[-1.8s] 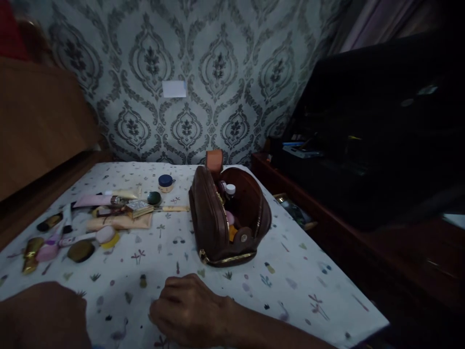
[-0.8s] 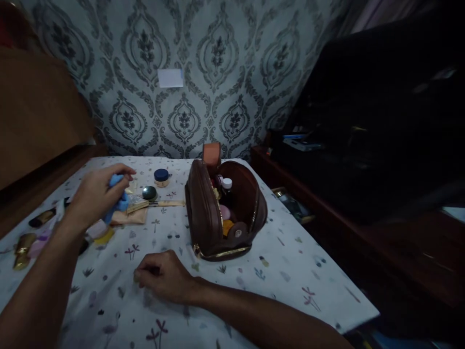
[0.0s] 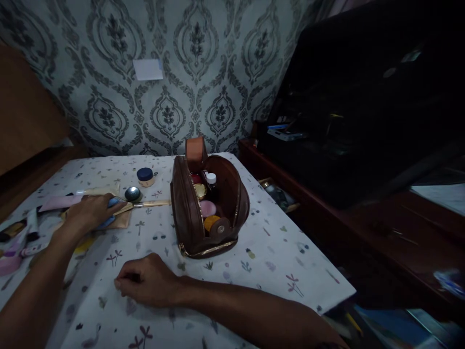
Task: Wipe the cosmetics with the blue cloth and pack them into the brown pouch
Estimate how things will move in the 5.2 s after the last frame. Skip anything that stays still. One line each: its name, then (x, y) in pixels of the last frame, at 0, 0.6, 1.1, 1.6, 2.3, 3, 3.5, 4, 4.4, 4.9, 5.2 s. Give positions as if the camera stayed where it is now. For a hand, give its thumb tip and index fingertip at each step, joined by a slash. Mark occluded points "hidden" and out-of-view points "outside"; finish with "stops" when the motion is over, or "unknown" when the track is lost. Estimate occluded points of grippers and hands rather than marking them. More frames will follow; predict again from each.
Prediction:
blue cloth: (102, 208) (108, 213) (111, 216) (109, 218) (107, 221) (119, 238) (138, 223) (137, 224) (137, 225) (136, 231) (134, 236)
glittery gold square compact: (124, 207) (124, 207) (124, 207) (124, 208) (125, 209) (147, 221) (143, 228) (141, 230) (140, 232) (144, 235) (140, 243)
slim beige tube: (154, 204) (154, 204) (154, 204) (154, 204) (154, 204) (154, 204) (154, 204) (161, 212) (159, 213) (162, 217) (162, 218)
right hand: (117, 285)/(117, 291) (120, 282)/(119, 288) (121, 279)/(118, 289) (122, 279)/(121, 287) (126, 265)/(128, 274) (146, 231)/(148, 225) (143, 242)/(147, 224) (144, 241)/(146, 226) (143, 243)/(142, 232) (142, 245)/(143, 227) (140, 251)/(139, 233)

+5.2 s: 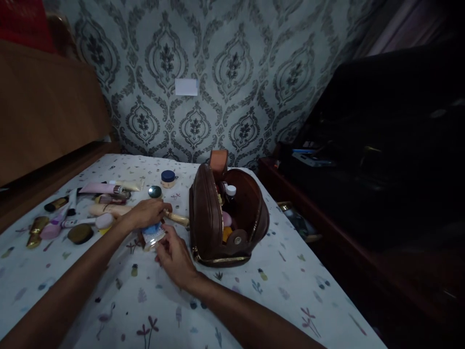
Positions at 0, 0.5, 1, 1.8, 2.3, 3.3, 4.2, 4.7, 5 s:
blue cloth: (152, 230) (148, 234) (149, 228) (156, 220) (145, 231) (134, 232) (123, 216) (110, 194) (103, 187)
slim beige tube: (179, 219) (173, 220) (170, 213) stops
large peach tube: (110, 209) (110, 209) (110, 209) (110, 209) (110, 209) (110, 209) (104, 197) (106, 195) (99, 204)
long pink tube: (98, 189) (98, 189) (98, 189) (98, 189) (98, 189) (98, 189) (98, 189) (100, 183) (101, 179)
left hand: (163, 212)/(170, 214) (159, 215)/(173, 213) (161, 208)/(167, 205) (159, 207)/(166, 203) (156, 212)/(156, 214) (142, 217)/(145, 219) (126, 208)/(132, 206) (115, 188)/(120, 183) (112, 188)/(120, 176)
right hand: (158, 245)/(158, 227) (157, 247)/(154, 231) (159, 242)/(162, 221) (166, 236)/(163, 222) (155, 246)/(157, 228) (148, 256)/(150, 234) (150, 256)/(151, 236) stops

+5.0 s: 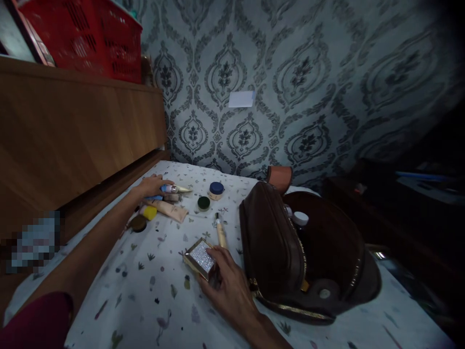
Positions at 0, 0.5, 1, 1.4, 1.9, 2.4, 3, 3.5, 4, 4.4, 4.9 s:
blue cloth: (160, 192) (157, 185) (164, 198) (170, 209) (198, 246) (185, 250) (191, 250) (193, 247) (200, 248) (212, 261) (188, 242)
glittery gold square compact: (201, 259) (201, 258) (201, 258) (205, 251) (212, 254) (206, 256) (210, 253) (207, 255) (205, 262) (220, 254) (204, 261)
left hand: (167, 193)/(173, 184) (155, 182)/(160, 178) (168, 197)/(170, 194) (178, 196)/(179, 195) (211, 235)/(212, 235) (201, 231)/(198, 236) (202, 232)/(203, 225) (203, 237)/(203, 224) (207, 244)/(208, 226) (215, 258)/(222, 236) (192, 225)/(196, 224)
right hand: (205, 276)/(205, 251) (205, 276)/(205, 251) (204, 275)/(204, 251) (206, 263)/(210, 245) (209, 261)/(210, 248) (219, 257)/(214, 257) (222, 249)/(208, 261) (222, 250)/(209, 259) (213, 261)/(204, 256) (224, 249)/(214, 250) (215, 265)/(220, 271)

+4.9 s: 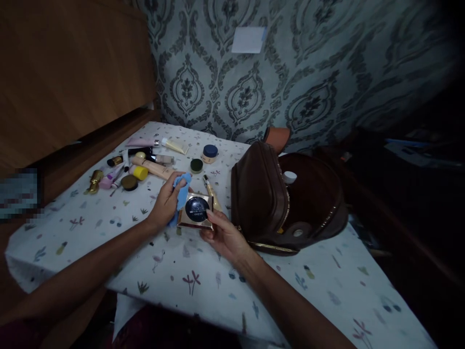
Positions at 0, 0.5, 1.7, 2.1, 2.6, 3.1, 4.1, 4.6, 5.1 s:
blue cloth: (180, 195) (187, 199) (187, 198) (179, 201) (184, 209) (183, 207) (182, 201) (241, 177) (277, 177)
glittery gold square compact: (196, 210) (205, 200) (206, 200) (197, 205) (203, 212) (211, 211) (208, 204) (294, 179) (338, 185)
left hand: (185, 178)/(189, 180) (190, 191)/(195, 175) (201, 200)/(196, 185) (200, 190)/(193, 189) (204, 192)/(194, 194) unknown
right hand: (206, 212)/(210, 218) (211, 205)/(213, 204) (211, 210)/(210, 204) (198, 218)/(208, 195) (196, 220)/(206, 193) (203, 221)/(200, 206) (211, 220)/(207, 206) (316, 190)/(318, 146) (363, 192)/(360, 158)

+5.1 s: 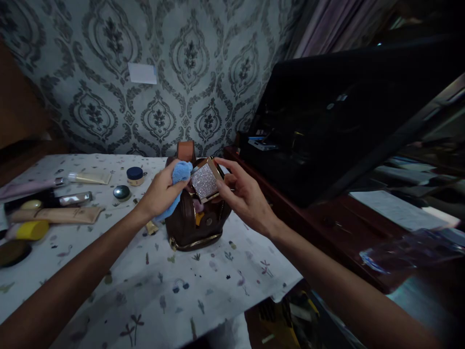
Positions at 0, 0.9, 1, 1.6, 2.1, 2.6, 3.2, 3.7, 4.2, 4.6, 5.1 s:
blue cloth: (176, 186) (176, 185) (175, 185) (168, 185) (170, 196) (170, 199) (171, 201) stops
glittery gold square compact: (207, 180) hidden hidden hidden hidden hidden hidden hidden hidden (199, 198) (199, 198)
left hand: (191, 176)/(190, 174) (180, 189)/(181, 185) (181, 189)/(180, 186) (176, 182)/(178, 195) (171, 195)/(185, 199) (169, 197)/(182, 202) (171, 197)/(183, 202) stops
right hand: (216, 182)/(213, 160) (206, 192)/(203, 185) (206, 194)/(203, 187) (208, 203)/(203, 192) (209, 203)/(199, 196) (214, 205)/(207, 202) (203, 202)/(196, 202) (196, 204)/(198, 208) (215, 214)/(209, 224) (233, 240)/(204, 232) (222, 238)/(220, 233)

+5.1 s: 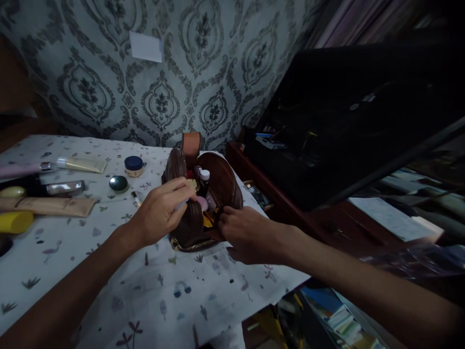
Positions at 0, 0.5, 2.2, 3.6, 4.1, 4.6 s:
blue cloth: (179, 205) (178, 205) (158, 212) hidden (80, 200) (110, 265)
foundation bottle with black cap: (61, 188) (61, 188) (61, 188) hidden hidden (121, 230)
left hand: (181, 199)/(194, 205) (179, 199)/(197, 203) (154, 213)/(171, 202) (83, 193)/(80, 185) (73, 200)/(90, 190) (111, 255)/(129, 244)

